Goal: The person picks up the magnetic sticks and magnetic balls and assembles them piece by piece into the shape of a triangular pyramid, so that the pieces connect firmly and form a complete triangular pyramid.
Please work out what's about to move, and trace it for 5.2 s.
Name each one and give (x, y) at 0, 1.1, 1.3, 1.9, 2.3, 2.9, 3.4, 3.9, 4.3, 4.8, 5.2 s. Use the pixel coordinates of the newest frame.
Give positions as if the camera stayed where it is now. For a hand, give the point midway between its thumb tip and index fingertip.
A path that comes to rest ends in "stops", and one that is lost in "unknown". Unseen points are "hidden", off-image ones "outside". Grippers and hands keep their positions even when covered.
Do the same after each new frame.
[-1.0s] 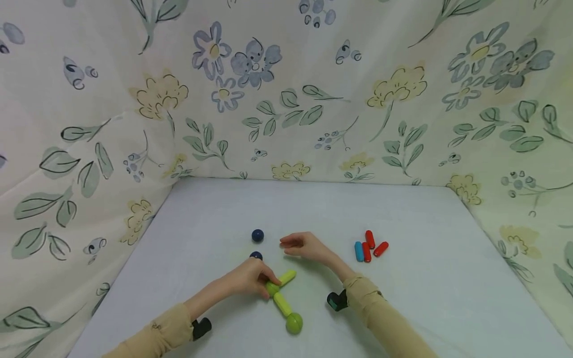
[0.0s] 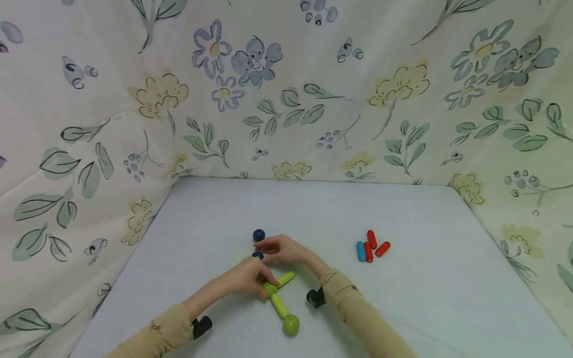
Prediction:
green magnetic stick-and-ball assembly: (278, 302) (279, 300) (282, 298) (289, 286) (293, 280) stops
dark blue magnetic ball: (258, 256) (283, 245) (295, 242) (312, 243) (315, 245) stops
left hand: (271, 293) (273, 291) (275, 289) (281, 277) (285, 271) stops
right hand: (258, 255) (283, 245) (295, 242) (312, 242) (316, 244) (314, 245) (314, 246) (313, 247) (314, 249) (315, 249) (319, 244)

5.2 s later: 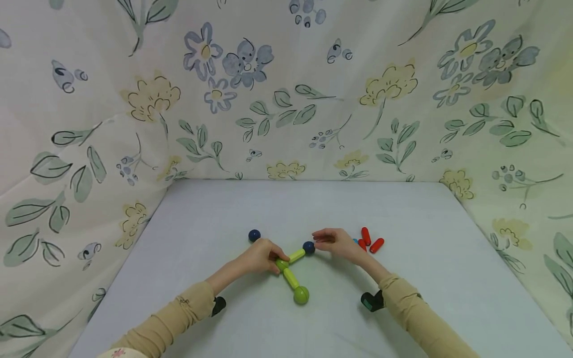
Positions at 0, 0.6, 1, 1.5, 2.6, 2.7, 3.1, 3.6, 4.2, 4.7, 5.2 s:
red magnetic stick: (377, 246) (377, 246) (377, 246) (376, 247) (381, 242) (381, 242) (381, 241) (382, 238) (372, 235) (348, 239) (330, 247)
right hand: (314, 242) (361, 224) (387, 229) (382, 244) (383, 246) (383, 245) (384, 245) (385, 241) (375, 238) (352, 242) (333, 250)

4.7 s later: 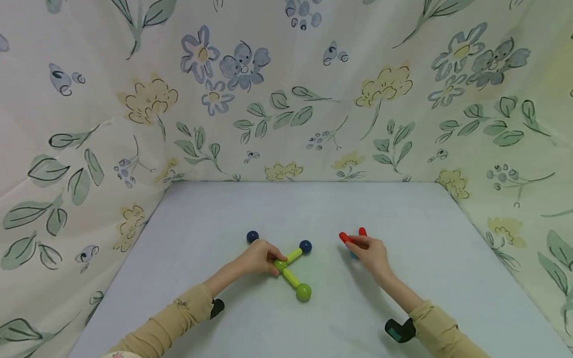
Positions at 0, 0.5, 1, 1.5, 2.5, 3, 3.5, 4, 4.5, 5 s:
green magnetic stick-and-ball assembly: (291, 277) (291, 278) (291, 278) (292, 277) (304, 264) (304, 265) (311, 270) (314, 267) (316, 267) (316, 258)
dark blue magnetic ball: (305, 246) (305, 246) (305, 246) (305, 246) (299, 241) (300, 241) (293, 247) (289, 252) (291, 260) (291, 263)
red magnetic stick: (346, 239) (328, 247) (315, 255) (315, 255) (314, 245) (314, 245) (308, 247) (303, 249) (305, 255) (302, 252)
left hand: (281, 270) (281, 270) (281, 270) (281, 270) (295, 278) (300, 238) (297, 248) (293, 255) (295, 264) (294, 269)
right hand: (349, 242) (331, 250) (318, 258) (317, 259) (322, 257) (322, 258) (326, 260) (327, 252) (320, 248) (320, 253)

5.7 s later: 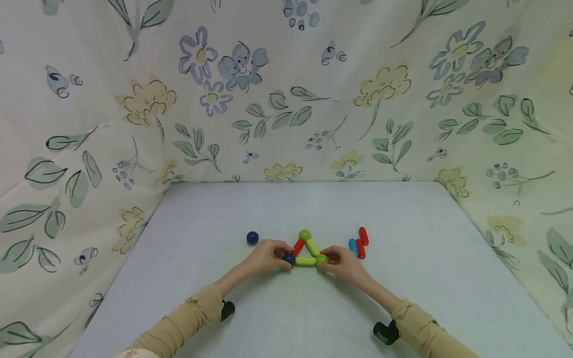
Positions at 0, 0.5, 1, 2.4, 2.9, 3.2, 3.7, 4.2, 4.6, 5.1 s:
red magnetic stick: (364, 236) (364, 236) (364, 236) (363, 234) (363, 233) (363, 230) (360, 228) (348, 225) (335, 226) (323, 223)
right hand: (319, 262) (320, 263) (334, 242) (364, 236) (365, 234) (364, 231) (361, 229) (350, 226) (336, 225) (323, 224)

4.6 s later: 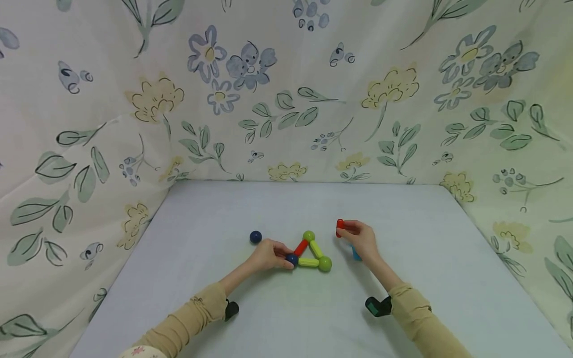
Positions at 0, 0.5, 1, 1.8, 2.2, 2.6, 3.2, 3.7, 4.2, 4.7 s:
red magnetic stick: (339, 228) (327, 225) (316, 224) (312, 227) stops
right hand: (340, 227) (327, 225) (317, 224) (311, 228) (310, 227) (311, 226) (322, 226) (349, 228) (367, 236) (364, 248)

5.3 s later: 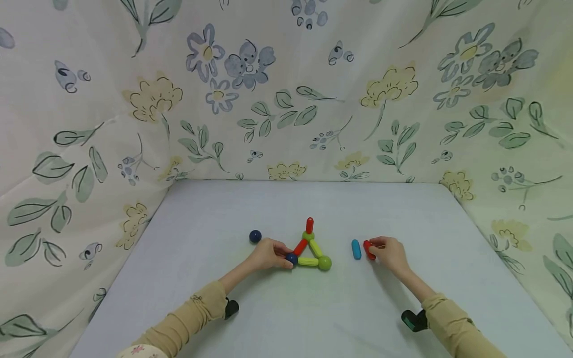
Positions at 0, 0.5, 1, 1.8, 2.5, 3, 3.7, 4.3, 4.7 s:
red magnetic stick: (369, 250) (368, 247) (370, 245) (370, 240) (364, 238) (352, 239) (336, 243) (330, 245) (328, 248)
right hand: (371, 248) (367, 251) (371, 248) (371, 242) (365, 238) (353, 238) (336, 245) (330, 247) (327, 252)

